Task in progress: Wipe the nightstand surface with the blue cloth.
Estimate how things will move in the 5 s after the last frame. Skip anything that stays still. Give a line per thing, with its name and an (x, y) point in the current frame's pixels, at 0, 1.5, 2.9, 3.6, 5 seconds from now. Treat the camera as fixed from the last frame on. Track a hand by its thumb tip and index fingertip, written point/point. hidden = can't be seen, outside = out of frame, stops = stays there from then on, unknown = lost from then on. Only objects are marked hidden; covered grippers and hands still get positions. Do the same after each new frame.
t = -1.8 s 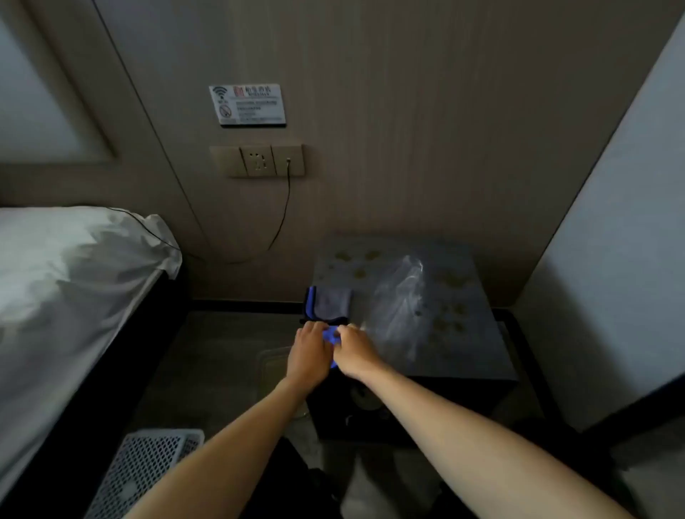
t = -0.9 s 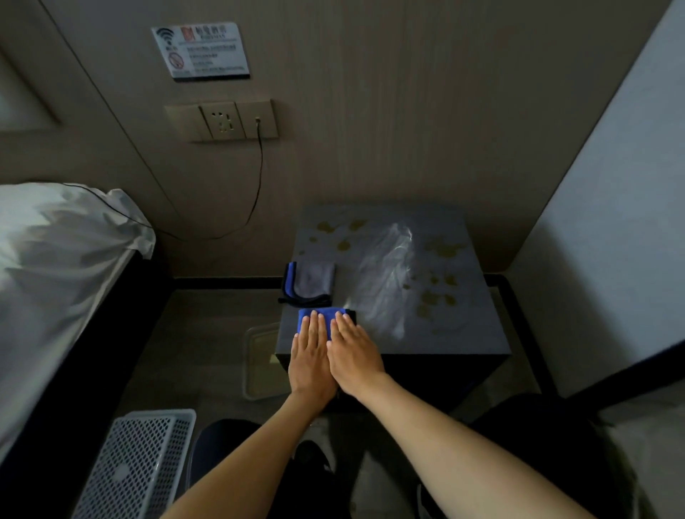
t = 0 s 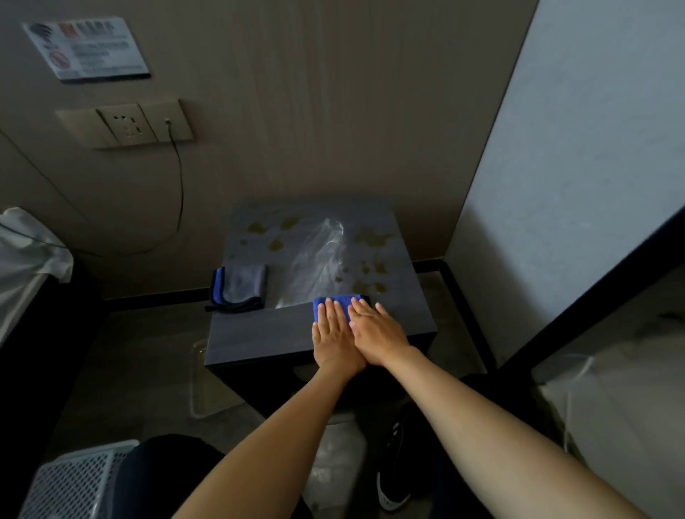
blue cloth with gray reverse side: (340, 312) (383, 263) (362, 198) (363, 263) (325, 270)
left hand: (361, 341)/(334, 302) (386, 284)/(378, 251) (362, 217)/(356, 194) (363, 286)/(354, 252) (327, 293)/(316, 257)
right hand: (352, 318)/(350, 298) (390, 278)/(394, 257) (370, 201)/(370, 195) (369, 271)/(371, 251) (331, 273)/(334, 257)

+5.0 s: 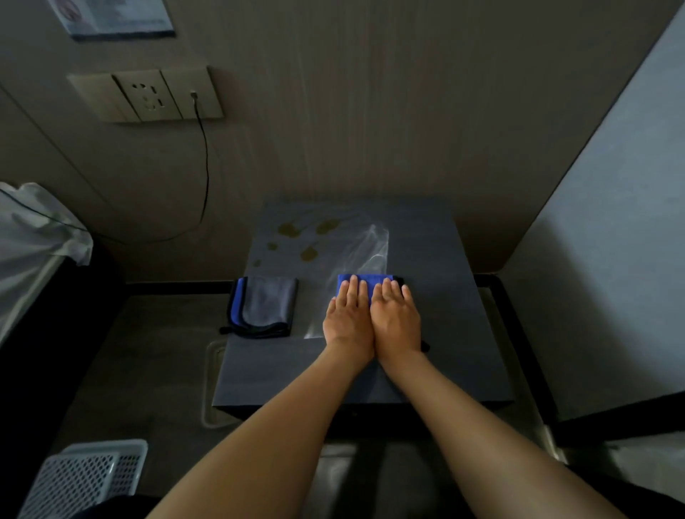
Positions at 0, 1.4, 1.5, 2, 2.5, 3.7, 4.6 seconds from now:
blue cloth with gray reverse side: (369, 294) (340, 237) (337, 249) (332, 312) (332, 353) (309, 206) (266, 219)
left hand: (369, 324)/(359, 277) (335, 263)/(330, 226) (333, 275)/(326, 237) (331, 345)/(322, 296) (335, 388)/(319, 339) (310, 229)/(300, 197) (266, 244)/(259, 212)
right hand: (376, 301)/(381, 279) (347, 236)/(353, 230) (345, 250)/(350, 240) (340, 319)/(344, 293) (344, 387)/(349, 359) (316, 205)/(321, 203) (264, 215)/(268, 213)

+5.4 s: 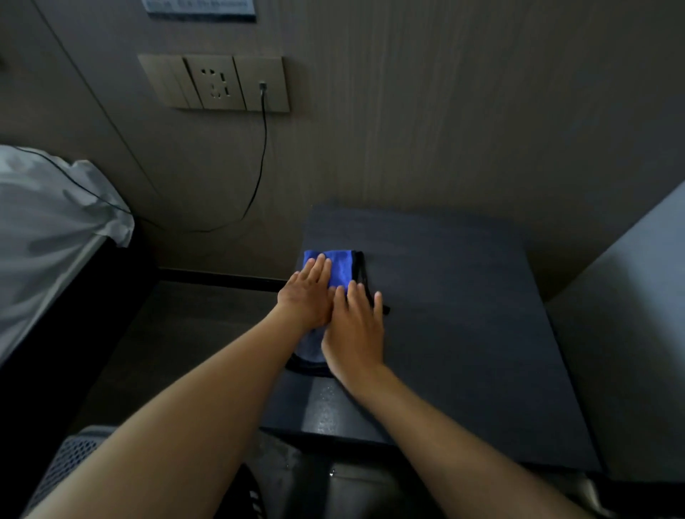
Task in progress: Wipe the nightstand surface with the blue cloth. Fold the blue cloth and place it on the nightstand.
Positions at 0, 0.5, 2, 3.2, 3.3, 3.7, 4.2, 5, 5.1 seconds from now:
blue cloth with gray reverse side: (330, 272) (329, 290) (322, 304) (330, 215) (333, 226) (342, 300) (337, 389) (344, 393) (368, 391)
folded gray cloth with blue edge: (315, 347) (328, 370) (397, 347) (387, 312) (389, 316) (414, 335) (445, 365) (470, 355) (482, 347)
left hand: (333, 285)/(325, 258) (334, 304)/(337, 273) (339, 310)/(327, 279) (340, 218)/(334, 204) (343, 233)/(339, 214) (355, 311)/(351, 283) (351, 408)/(350, 363) (364, 407)/(354, 363) (387, 407)/(379, 363)
right hand: (333, 319)/(342, 286) (332, 361)/(352, 323) (414, 343)/(418, 324) (406, 304)/(400, 287) (409, 305)/(405, 288) (433, 326)/(429, 306) (470, 350)/(469, 330) (497, 344)/(496, 323) (508, 338)/(505, 316)

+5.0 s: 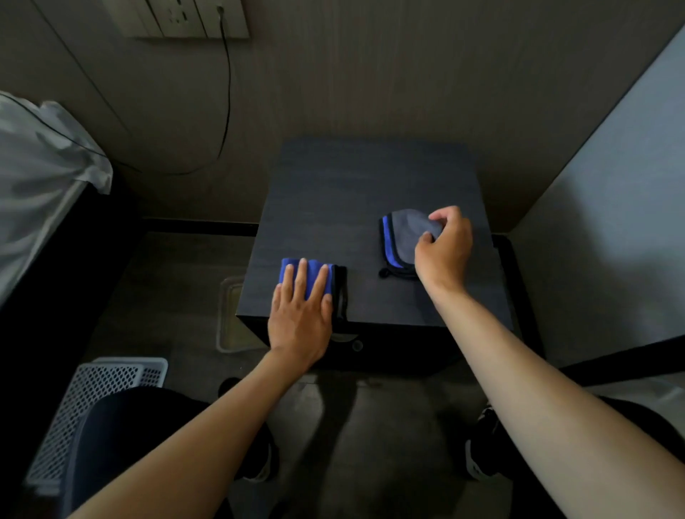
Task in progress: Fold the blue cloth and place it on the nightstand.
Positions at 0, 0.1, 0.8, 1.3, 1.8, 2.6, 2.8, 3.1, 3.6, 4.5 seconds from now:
blue cloth with gray reverse side: (310, 286) (330, 284) (371, 253) (396, 234) (281, 225) (398, 172) (392, 166) (383, 157) (370, 144) (287, 182)
folded gray cloth with blue edge: (409, 242) (417, 233) (445, 212) (431, 180) (408, 176) (437, 141) (435, 135) (427, 128) (403, 114) (374, 171)
left hand: (326, 294)/(319, 264) (346, 294)/(340, 263) unknown
right hand: (435, 236)/(434, 218) (443, 229)/(440, 211) (468, 204)/(470, 186) (456, 178)/(459, 159) (432, 173)/(437, 152) (457, 141)/(463, 124) (456, 130)/(459, 114) (443, 123)/(448, 106) (422, 111)/(428, 96) (395, 171)/(401, 156)

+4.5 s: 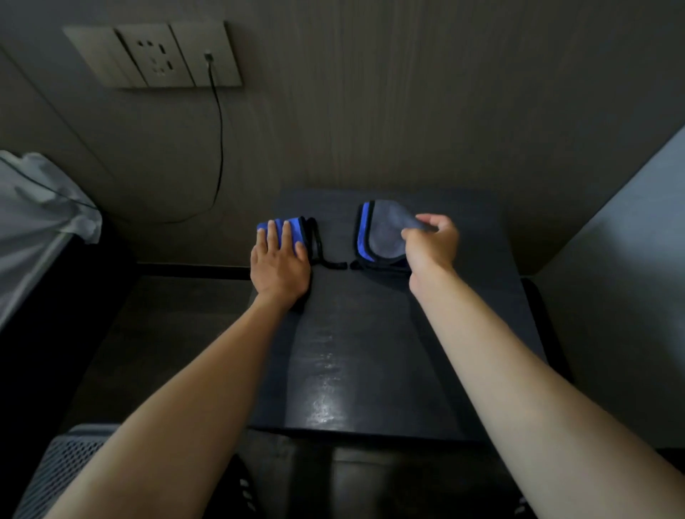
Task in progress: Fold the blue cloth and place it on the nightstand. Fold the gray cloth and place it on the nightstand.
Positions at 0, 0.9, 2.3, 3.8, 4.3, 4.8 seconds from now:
blue cloth with gray reverse side: (286, 241) (293, 369) (289, 347) (337, 367) (313, 361) (313, 355)
folded gray cloth with blue edge: (386, 233) (376, 281) hidden hidden hidden hidden
left hand: (298, 243)/(282, 224) (305, 383)/(299, 343) (214, 324)/(219, 287) (210, 410)/(281, 361) (228, 375)/(204, 304) (206, 336)/(211, 323)
right hand: (411, 234)/(418, 216) (355, 315)/(369, 266) (361, 304)/(354, 313) (415, 234)/(355, 288) (374, 296)/(379, 300) (406, 307)/(433, 296)

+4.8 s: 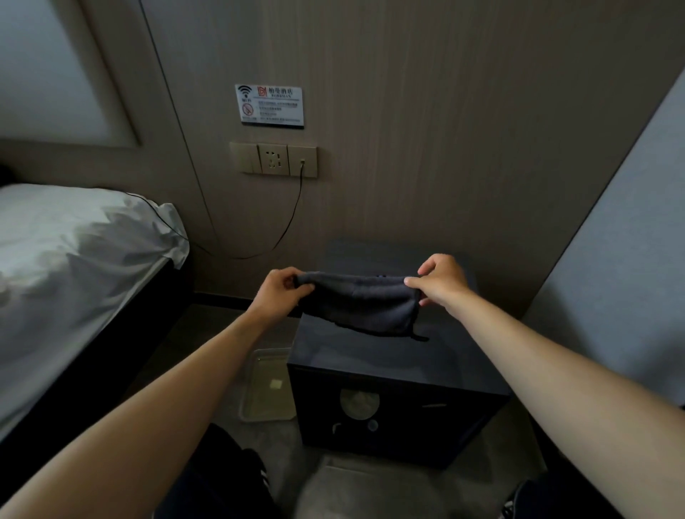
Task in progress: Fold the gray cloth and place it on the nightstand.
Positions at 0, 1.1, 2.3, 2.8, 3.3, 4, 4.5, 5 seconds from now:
blue cloth with gray reverse side: (360, 302) (359, 315) (384, 295) (428, 273) (458, 284) (450, 266) (450, 262) (451, 257)
left hand: (309, 286)/(310, 282) (334, 257)/(320, 259) (360, 281)/(373, 278) (411, 247)/(409, 248) (440, 283)/(435, 266) (444, 272)/(449, 263) (446, 270)/(452, 255) (432, 274)/(430, 259)
right hand: (407, 281)/(420, 276) (354, 287)/(352, 290) (408, 292)/(408, 281) (448, 259)/(454, 252) (471, 278)/(481, 267) (463, 263)/(461, 260) (450, 267)/(454, 261) (435, 264)/(437, 257)

